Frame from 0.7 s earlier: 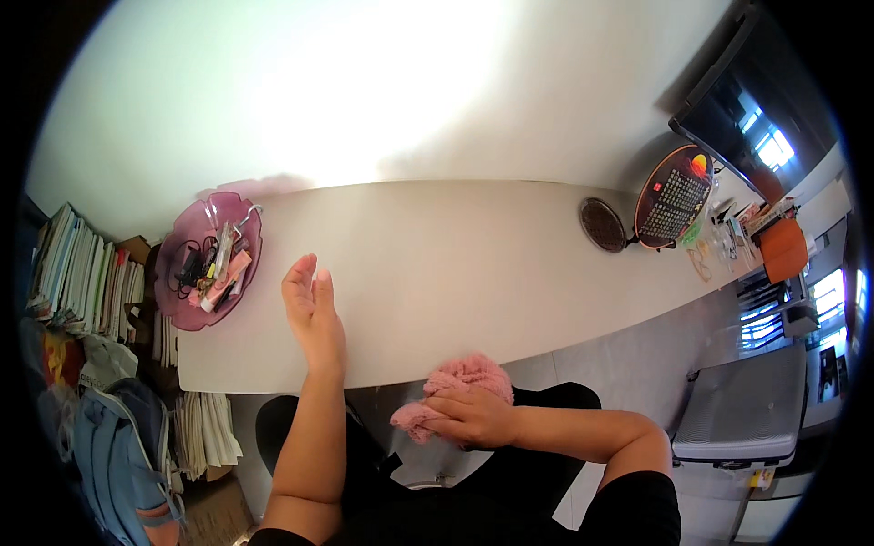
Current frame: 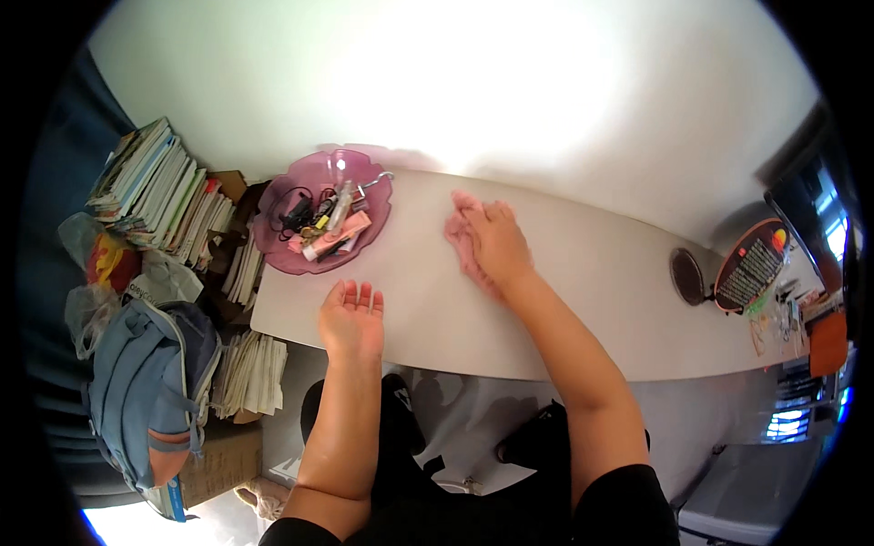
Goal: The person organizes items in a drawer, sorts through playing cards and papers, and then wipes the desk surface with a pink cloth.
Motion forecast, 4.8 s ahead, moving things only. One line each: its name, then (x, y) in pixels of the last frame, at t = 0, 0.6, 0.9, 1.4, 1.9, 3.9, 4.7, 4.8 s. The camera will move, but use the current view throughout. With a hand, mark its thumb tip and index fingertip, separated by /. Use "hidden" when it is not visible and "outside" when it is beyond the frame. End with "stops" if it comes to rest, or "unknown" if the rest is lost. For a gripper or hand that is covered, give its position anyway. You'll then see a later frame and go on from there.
pink cloth: (470, 243) (464, 208) (354, 310) (326, 189) (354, 314) (434, 361) (310, 333) (315, 326)
purple scalloped bowl of small items: (322, 212) (326, 211) (256, 224) (208, 248) (276, 226) (427, 234) stops
left hand: (333, 276)/(338, 278) (316, 256)/(312, 251) (252, 278)/(246, 269) (206, 303)/(205, 297) (258, 286)/(256, 273) (423, 384)/(401, 369) (338, 401)/(345, 399) (337, 398)/(344, 396)
right hand: (462, 228)/(454, 218) (441, 206)/(441, 201) (327, 317)/(317, 310) (296, 207)/(299, 197) (320, 342)/(299, 316) (415, 380)/(401, 369) (305, 357)/(292, 347) (306, 346)/(298, 338)

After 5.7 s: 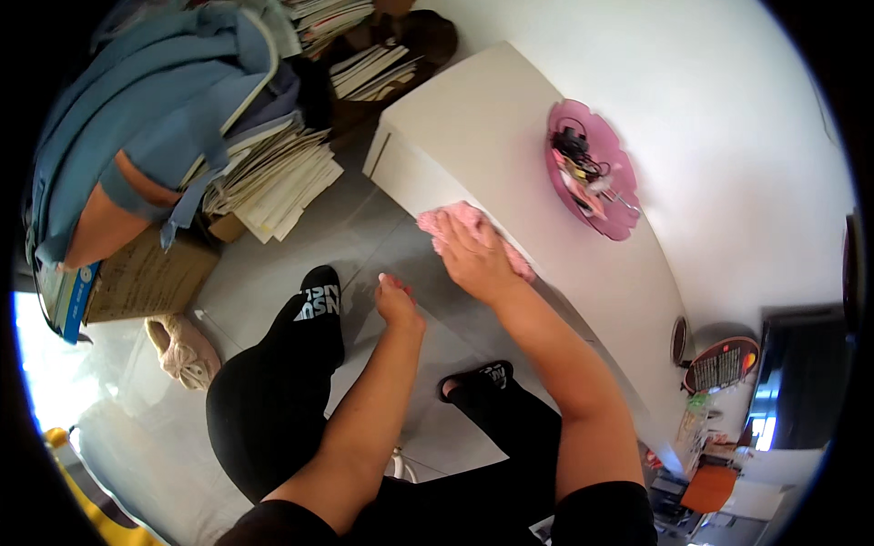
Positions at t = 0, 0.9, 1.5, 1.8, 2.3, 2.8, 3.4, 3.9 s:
pink cloth: (472, 235) (466, 241) (398, 167) (471, 239) (420, 198) (428, 221) (507, 289) (529, 320)
left hand: (382, 274)/(395, 275) (392, 255)/(413, 252) (376, 264)/(396, 260) (381, 259)/(402, 256) (375, 261)/(393, 255) (371, 265)/(386, 262) (426, 252)/(435, 250) (559, 290)/(541, 281)
right hand: (450, 253)/(443, 230) (448, 251)/(435, 228) (393, 191)/(376, 163) (454, 255)/(447, 238) (396, 219)/(395, 209) (403, 235)/(403, 221) (486, 301)/(488, 294) (561, 346)/(561, 350)

